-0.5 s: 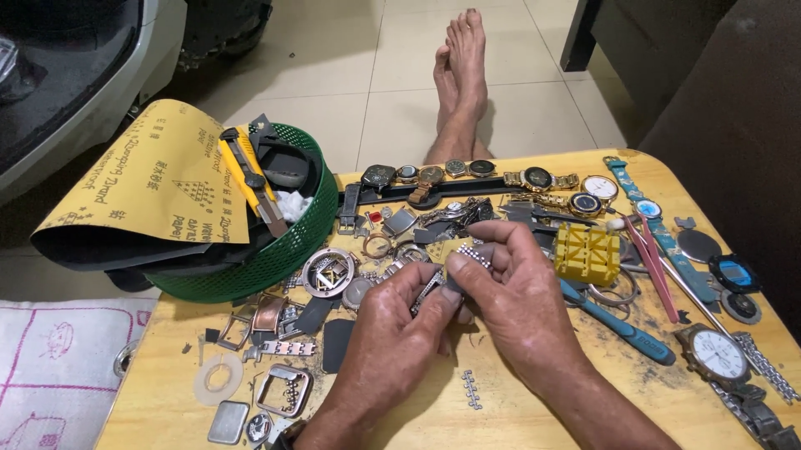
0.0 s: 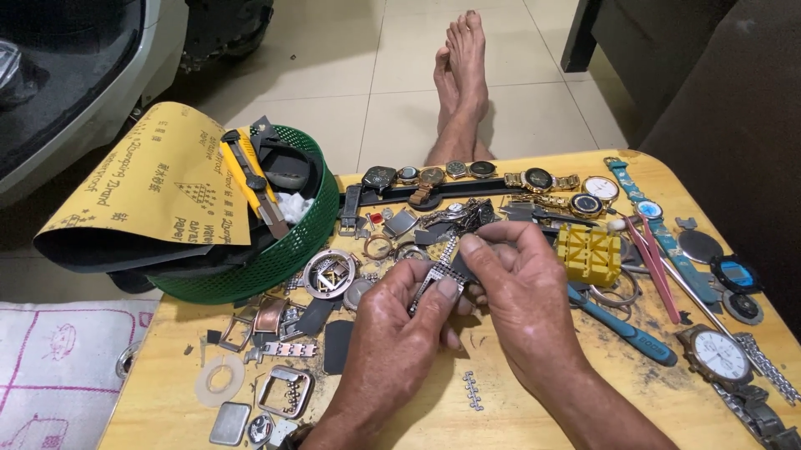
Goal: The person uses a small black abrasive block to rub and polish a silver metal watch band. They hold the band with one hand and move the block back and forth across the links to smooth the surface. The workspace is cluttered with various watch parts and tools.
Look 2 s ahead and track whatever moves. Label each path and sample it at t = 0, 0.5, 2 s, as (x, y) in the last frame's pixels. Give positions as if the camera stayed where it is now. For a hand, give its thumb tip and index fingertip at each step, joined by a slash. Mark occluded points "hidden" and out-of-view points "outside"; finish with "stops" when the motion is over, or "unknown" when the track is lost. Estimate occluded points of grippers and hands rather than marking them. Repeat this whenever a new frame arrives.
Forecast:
left hand: (454, 290)/(459, 287) (440, 281)/(459, 287) (444, 288)/(458, 291)
right hand: (468, 252)/(478, 232) (463, 265)/(474, 233) (459, 264)/(452, 239)

